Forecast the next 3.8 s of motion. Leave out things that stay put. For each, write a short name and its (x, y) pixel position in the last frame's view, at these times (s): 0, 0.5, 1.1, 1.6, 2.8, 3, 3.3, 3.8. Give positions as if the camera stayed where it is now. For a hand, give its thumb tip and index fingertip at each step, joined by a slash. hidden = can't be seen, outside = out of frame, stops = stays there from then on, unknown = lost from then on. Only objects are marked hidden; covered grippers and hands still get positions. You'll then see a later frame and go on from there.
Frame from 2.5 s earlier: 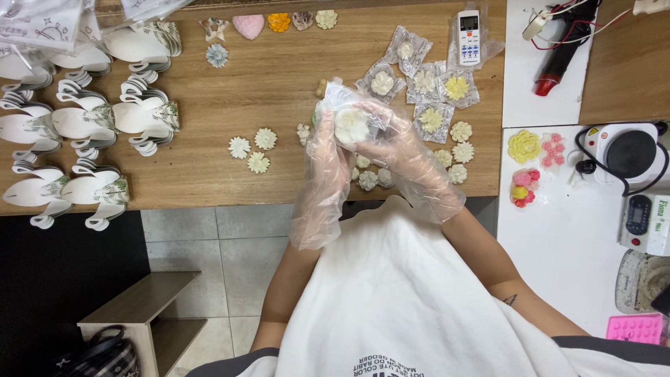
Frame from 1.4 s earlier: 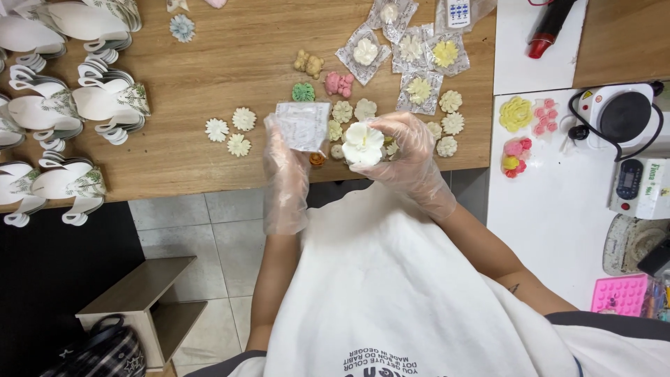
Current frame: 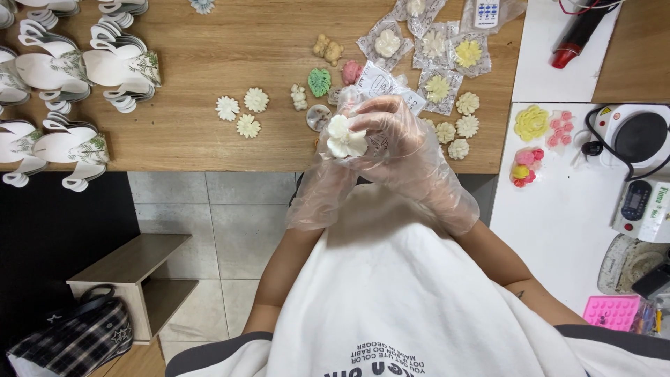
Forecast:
white flower-shaped wax piece: (345, 137) (341, 140) (336, 142) (339, 134) (234, 2) outside hidden hidden
small printed plastic bag: (389, 88) (393, 90) (395, 88) (390, 87) (257, 201) (261, 197) (272, 188) (269, 185)
left hand: (353, 131)/(356, 107) (364, 157)/(364, 130) (356, 142)/(361, 117) (331, 123)/(357, 109) (225, 206)/(243, 185) (228, 201)/(248, 180) (238, 193)/(259, 173) (234, 189)/(256, 171)
right hand: (347, 165)/(352, 128) (341, 162)/(357, 122) (339, 166)/(345, 124) (338, 159)/(343, 112) (233, 13)/outside outside (230, 8)/outside (223, 3)/outside

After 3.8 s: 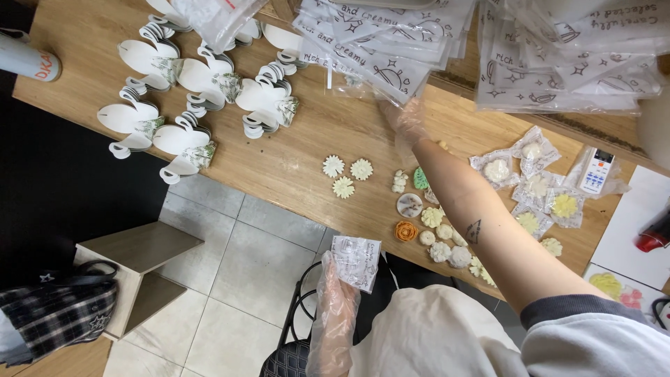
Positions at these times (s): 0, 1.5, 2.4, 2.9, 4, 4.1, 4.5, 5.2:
small printed plastic bag: (355, 262) (449, 233) (541, 249) (549, 270) (545, 235) (545, 241) (558, 262) (549, 294)
left hand: (326, 254)/(344, 241) (430, 218)/(439, 211) (532, 250)/(530, 227) (545, 266)/(538, 239) (530, 225)/(522, 221) (524, 228)/(517, 222) (550, 247)/(563, 216) (559, 263)/(556, 249)
right hand: (376, 95)/(388, 84) (527, 227)/(503, 219) (581, 223)/(570, 230) (555, 235)/(553, 228) (611, 232)/(562, 207) (587, 244)/(566, 213) (587, 237)/(589, 211) (584, 282)/(585, 265)

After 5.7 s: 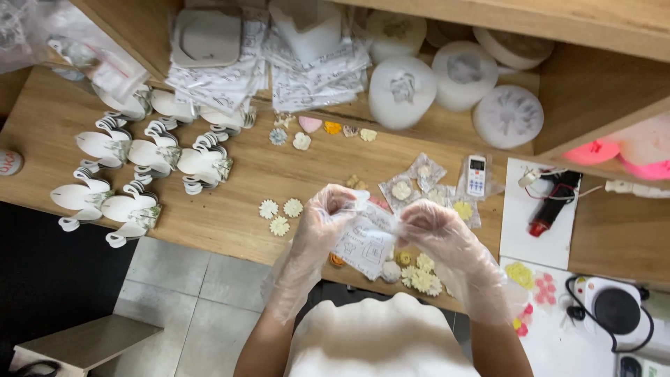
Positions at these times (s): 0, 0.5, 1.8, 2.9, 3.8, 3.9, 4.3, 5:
small printed plastic bag: (365, 239) (362, 228) hidden (304, 23) hidden hidden hidden hidden
small printed plastic bag: (399, 192) (399, 192) (399, 192) (399, 192) (399, 192) (399, 192) (399, 192) (435, 173)
left hand: (359, 209)/(358, 203) (363, 197)/(371, 189) (222, 51)/(231, 43) (223, 53)/(231, 25) (223, 36)/(213, 22) (244, 61)/(235, 48) (330, 213)/(329, 205) (368, 242)/(364, 236)
right hand: (405, 235)/(401, 220) (410, 231)/(400, 199) (317, 0)/outside (335, 16)/outside unknown

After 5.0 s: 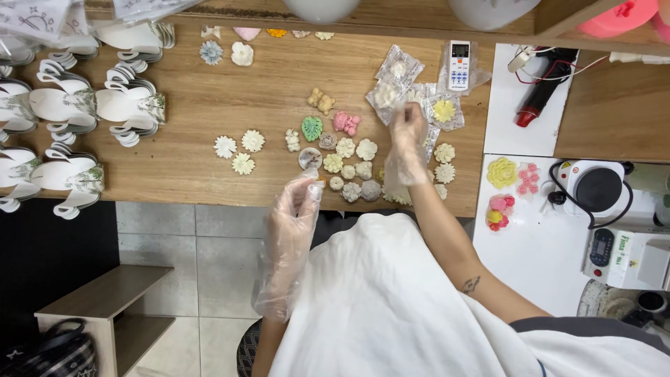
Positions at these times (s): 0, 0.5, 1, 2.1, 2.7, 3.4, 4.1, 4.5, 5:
white flower-shaped wax piece: (385, 95) hidden hidden hidden hidden (331, 160) (299, 153) stops
small printed plastic bag: (385, 98) (353, 150) (324, 130) (337, 129) (330, 136) (304, 170) (281, 160) (291, 155) (287, 159)
left hand: (319, 190)/(315, 179) (334, 159)/(345, 132) (346, 162)/(328, 131) (342, 146)/(325, 104) (323, 143)/(315, 110) (286, 119)/(346, 119) (251, 170)/(230, 91) (240, 177)/(212, 102) (242, 175)/(195, 111)
right hand: (393, 105)/(391, 110) (378, 167)/(380, 158) (376, 166)/(384, 135) (398, 147)/(399, 138) (351, 170)/(377, 116) (341, 195)/(330, 182) (356, 173)/(345, 162) (358, 176)/(348, 148) (348, 177)/(339, 152)

